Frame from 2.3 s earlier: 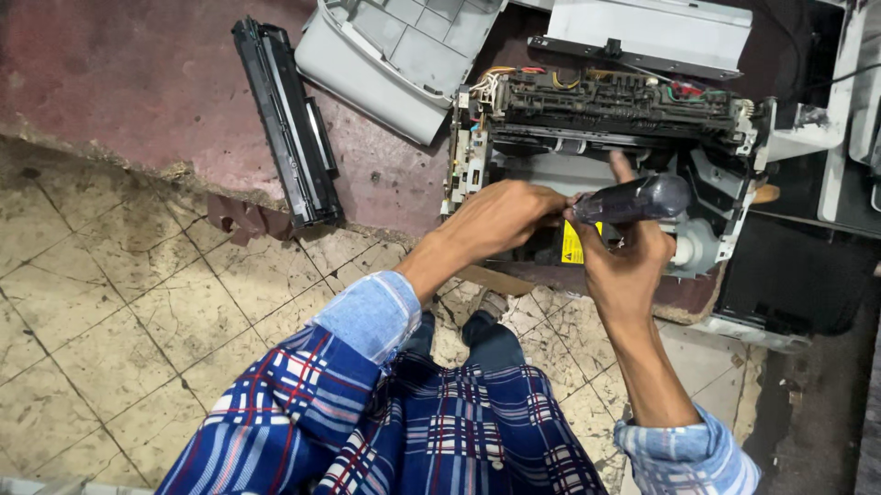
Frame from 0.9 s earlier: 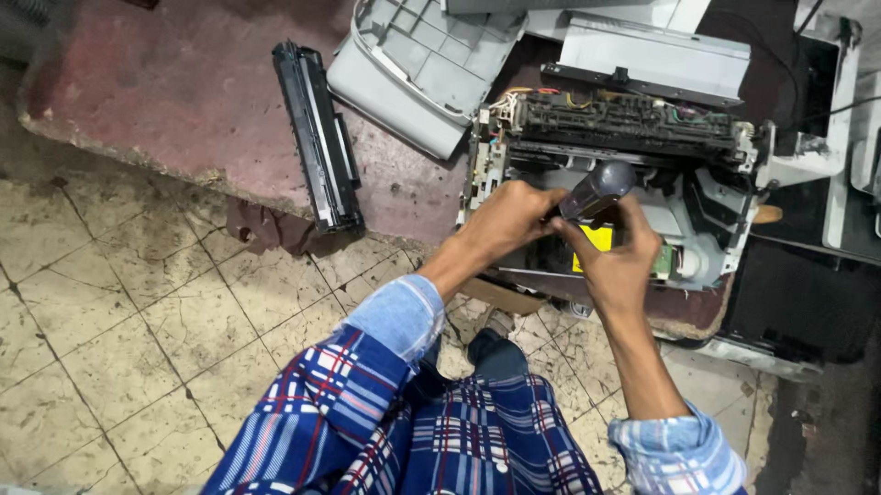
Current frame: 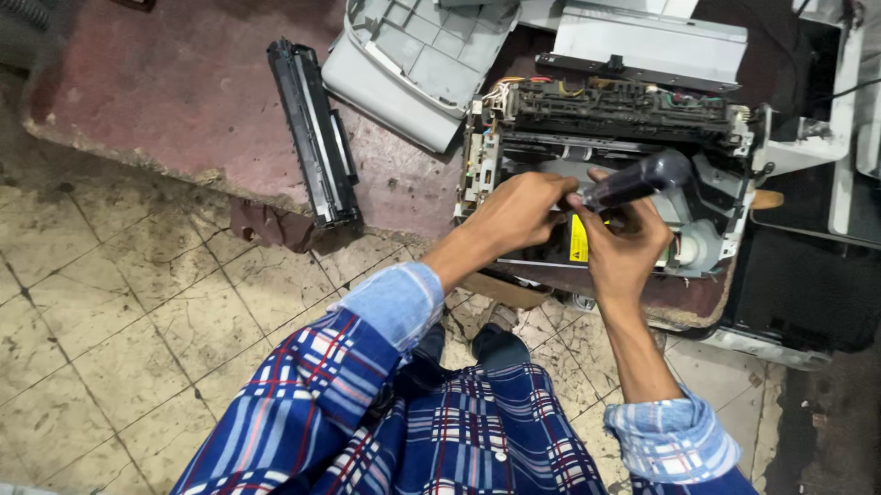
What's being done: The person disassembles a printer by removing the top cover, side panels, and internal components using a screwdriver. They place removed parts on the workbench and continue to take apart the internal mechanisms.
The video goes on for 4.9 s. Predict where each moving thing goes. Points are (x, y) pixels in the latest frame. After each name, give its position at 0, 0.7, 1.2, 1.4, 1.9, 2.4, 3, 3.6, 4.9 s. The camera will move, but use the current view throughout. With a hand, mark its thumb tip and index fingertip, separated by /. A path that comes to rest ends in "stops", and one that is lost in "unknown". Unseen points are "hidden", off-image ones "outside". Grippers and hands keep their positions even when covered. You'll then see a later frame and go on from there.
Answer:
dark-handled screwdriver: (619, 186) (630, 201) (634, 181) (642, 200) (667, 196) (652, 202) (639, 218) (643, 215) outside
left hand: (554, 218)/(569, 191) (531, 212)/(542, 207) (527, 213)/(534, 210) (533, 212)/(541, 212) (529, 216)/(543, 208) (531, 217)/(542, 208) (531, 215)/(540, 206) (530, 216)/(543, 205) (512, 232)/(506, 232)
right hand: (576, 200)/(601, 174) (571, 209)/(603, 180) (581, 199)/(611, 167) (586, 214)/(614, 168) (601, 206)/(644, 168) (591, 210)/(629, 172) (584, 218)/(617, 183) (590, 216)/(620, 182) outside

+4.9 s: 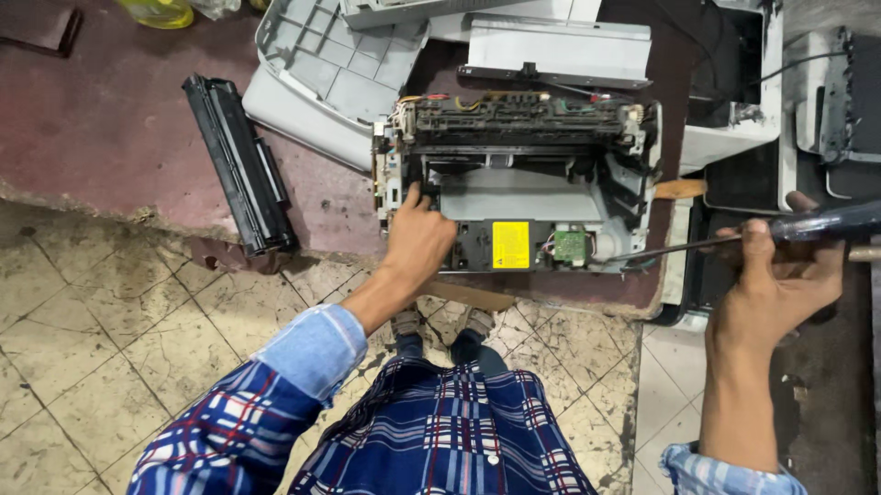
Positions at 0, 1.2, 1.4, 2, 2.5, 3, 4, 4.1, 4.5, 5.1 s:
dark-handled screwdriver: (778, 231) (621, 286) stops
black laser scanner unit with yellow label: (498, 246) (506, 248) (503, 248) (493, 243) (497, 236) (494, 235) (483, 240) (478, 237) (529, 200) (531, 242)
left hand: (441, 238)/(435, 239) (460, 276)/(498, 214) (455, 271)/(496, 212) (449, 270)/(480, 208) (455, 261)/(488, 205) (452, 256)/(487, 208) (440, 262)/(497, 177) (432, 264)/(486, 170) (487, 240)/(502, 137) (477, 181)/(519, 166)
right hand: (751, 222)/(791, 202) (649, 226)/(649, 214) (673, 229)/(675, 214) (530, 269)/(533, 238) (514, 257)/(532, 231) (516, 254)/(531, 232) (493, 285)/(501, 209) (489, 288)/(493, 209) (554, 217)/(553, 186) (577, 283)/(562, 237)

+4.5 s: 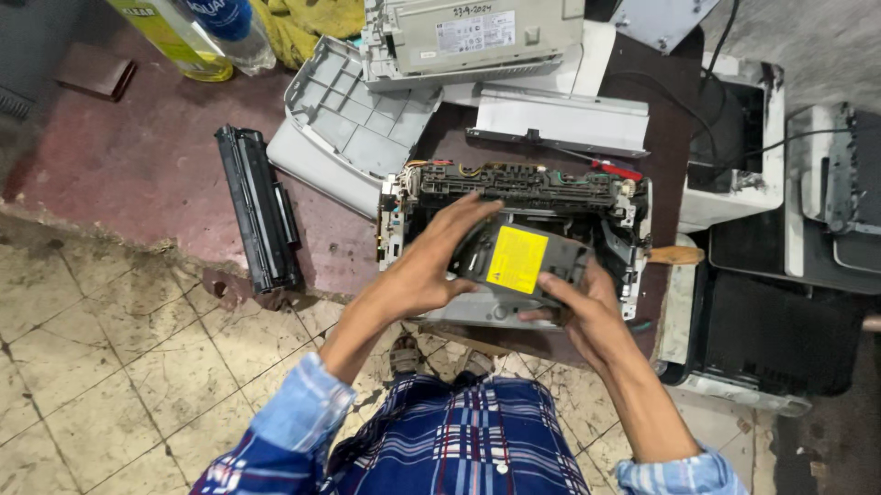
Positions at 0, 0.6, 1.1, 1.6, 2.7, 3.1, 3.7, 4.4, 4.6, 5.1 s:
black laser scanner unit with yellow label: (520, 261) (521, 299) (521, 290) (677, 254) (685, 201) (668, 205) (646, 191) (645, 171) stops
open printer chassis: (513, 237) (513, 237) (513, 237) (513, 237) (513, 237) (513, 237) (522, 240) (521, 253) (511, 267) (528, 265)
left hand: (480, 295)/(497, 203) (477, 235)/(516, 223) (485, 229)/(523, 216) (512, 272)/(543, 273) (649, 327)/(646, 322) (672, 354)/(673, 342) (509, 192)/(512, 146) (440, 224)/(429, 174) (416, 265)/(395, 218) (426, 330)/(419, 313)
right hand: (544, 278)/(547, 245) (565, 341)/(550, 298) (555, 347)/(518, 327) (695, 292)/(734, 258) (710, 214)/(721, 209) (679, 228)/(706, 226) (657, 208)/(674, 207) (589, 345)/(634, 341) (564, 322)/(610, 304) (597, 261)/(620, 231)

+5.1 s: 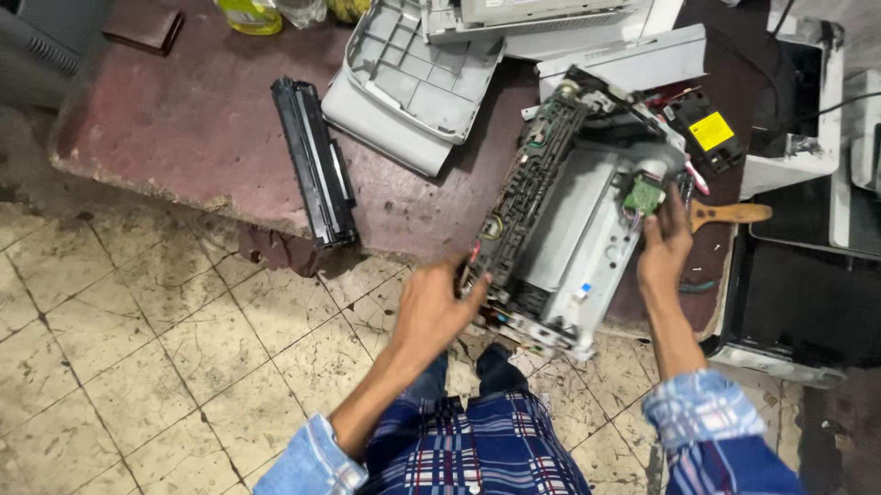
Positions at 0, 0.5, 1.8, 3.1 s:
dark-handled screwdriver: (680, 282) (680, 282) outside (555, 447)
open printer chassis: (578, 220) (566, 197) (591, 257) (591, 257)
left hand: (482, 281)/(470, 265) (482, 285)/(485, 265) (576, 387)/(600, 386) (567, 340)/(577, 328)
right hand: (647, 218)/(673, 186) (648, 180)/(653, 154) (564, 452)/(562, 437) (566, 475)/(558, 423)

